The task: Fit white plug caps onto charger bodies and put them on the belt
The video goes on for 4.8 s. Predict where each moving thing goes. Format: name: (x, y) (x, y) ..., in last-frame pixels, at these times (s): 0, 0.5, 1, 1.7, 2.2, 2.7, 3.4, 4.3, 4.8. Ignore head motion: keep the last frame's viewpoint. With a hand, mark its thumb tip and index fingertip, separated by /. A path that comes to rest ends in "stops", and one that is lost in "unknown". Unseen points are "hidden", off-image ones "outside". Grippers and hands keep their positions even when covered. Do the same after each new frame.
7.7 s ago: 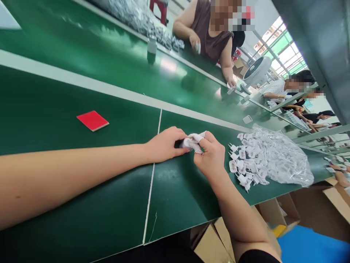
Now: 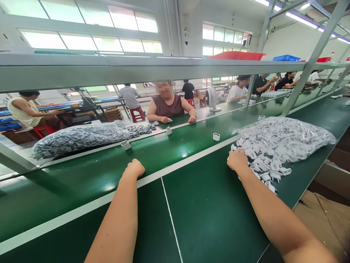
white charger body: (156, 165) (180, 160) (188, 193) (183, 191) (177, 196) (171, 199) (181, 197) (116, 197) (72, 197)
white plug cap: hidden hidden (228, 169) (196, 169) (184, 187) (180, 189) (185, 185) (125, 189) (65, 193)
white charger body: (217, 137) (217, 137) (217, 137) (217, 137) (217, 137) (217, 137) (217, 137) (217, 137) (180, 171)
white plug cap: hidden hidden hidden hidden hidden hidden hidden (218, 154) (199, 164)
left hand: (150, 166)/(138, 163) (175, 164)/(179, 155) (185, 194)/(190, 180) (192, 195)/(190, 187) (191, 195)/(188, 190) (191, 194)/(188, 192) (190, 194)/(188, 186) unknown
right hand: (231, 161)/(230, 157) (233, 163)/(230, 157) (228, 168)/(224, 163) (195, 170)/(194, 167) (185, 188)/(180, 184) (189, 185)/(181, 186) (188, 189)/(182, 172) (218, 159)/(215, 154) (203, 164)/(198, 158)

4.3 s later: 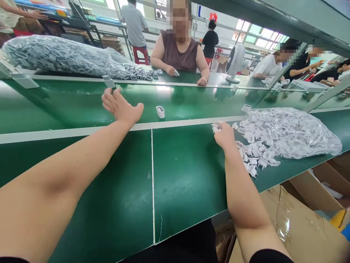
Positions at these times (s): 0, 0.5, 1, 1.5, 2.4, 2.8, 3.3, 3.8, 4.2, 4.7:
white charger body: (76, 124) (23, 106) stops
white plug cap: (100, 123) (10, 98) (10, 98) (10, 98) (10, 98) (10, 98) hidden hidden hidden hidden
white charger body: (160, 112) (169, 128) (154, 150) (152, 151) (151, 145) (148, 149) (152, 148) (152, 150) (151, 148) (200, 147)
white plug cap: (216, 128) (187, 131) (167, 146) (165, 147) (162, 144) (156, 146) (163, 145) (162, 147) (156, 146) (207, 140)
right hand: (214, 132)/(212, 126) (197, 130)/(194, 122) (184, 142)/(175, 139) (179, 145)/(171, 143) (187, 149)/(179, 151) (185, 148)/(173, 144) (181, 146)/(171, 143) (185, 148)/(173, 145) stops

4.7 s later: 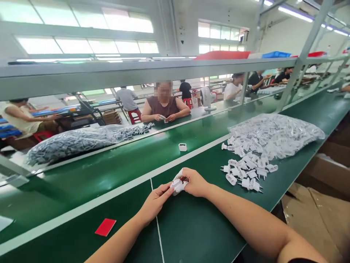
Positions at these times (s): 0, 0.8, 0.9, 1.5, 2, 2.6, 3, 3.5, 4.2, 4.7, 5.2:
white charger body: (178, 187) (151, 159) (136, 162) (79, 184) stops
white plug cap: (177, 181) (146, 157) (132, 160) (73, 182) stops
white charger body: (183, 147) (183, 147) (183, 147) (166, 155) (172, 177) (169, 191) stops
white plug cap: hidden hidden (215, 161) (210, 166) (192, 166) (187, 165) (184, 171) (181, 171) (181, 173) (180, 175) (179, 178)
left hand: (174, 187)/(179, 185) (149, 161)/(145, 161) (135, 164)/(130, 164) (172, 158)/(163, 151) (175, 180)/(171, 169) (177, 200)/(180, 185) (179, 196)/(181, 189) stops
right hand: (185, 188)/(175, 185) (213, 161)/(220, 152) (215, 162)/(221, 156) (213, 172)/(208, 164) (192, 173)/(187, 164) (187, 164)/(186, 164) (183, 173)/(183, 165) (181, 177)/(183, 169) (181, 178)/(180, 169) (179, 182)/(179, 167) (177, 181)/(179, 175)

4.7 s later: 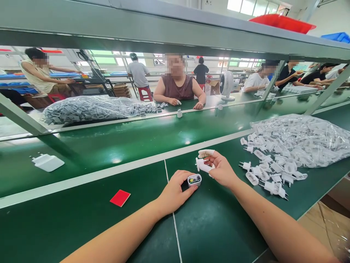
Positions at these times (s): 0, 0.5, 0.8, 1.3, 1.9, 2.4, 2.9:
white charger body: (194, 180) (194, 180) (194, 180) (193, 179) (191, 181) (191, 182) (180, 157)
white plug cap: (200, 164) (198, 167) (202, 163) (196, 169) (192, 176) (194, 178) (180, 151)
left hand: (196, 186)/(198, 179) (196, 186)/(198, 179) (196, 186)/(198, 179) (198, 185)/(196, 177) (198, 184)/(196, 180) (198, 184)/(197, 180) (184, 160)/(183, 154)
right hand: (199, 171)/(199, 155) (197, 169)/(198, 162) (209, 168)/(198, 159) (199, 169)/(196, 163) (199, 176)/(190, 175) (201, 178)/(191, 176) (197, 161)/(199, 151)

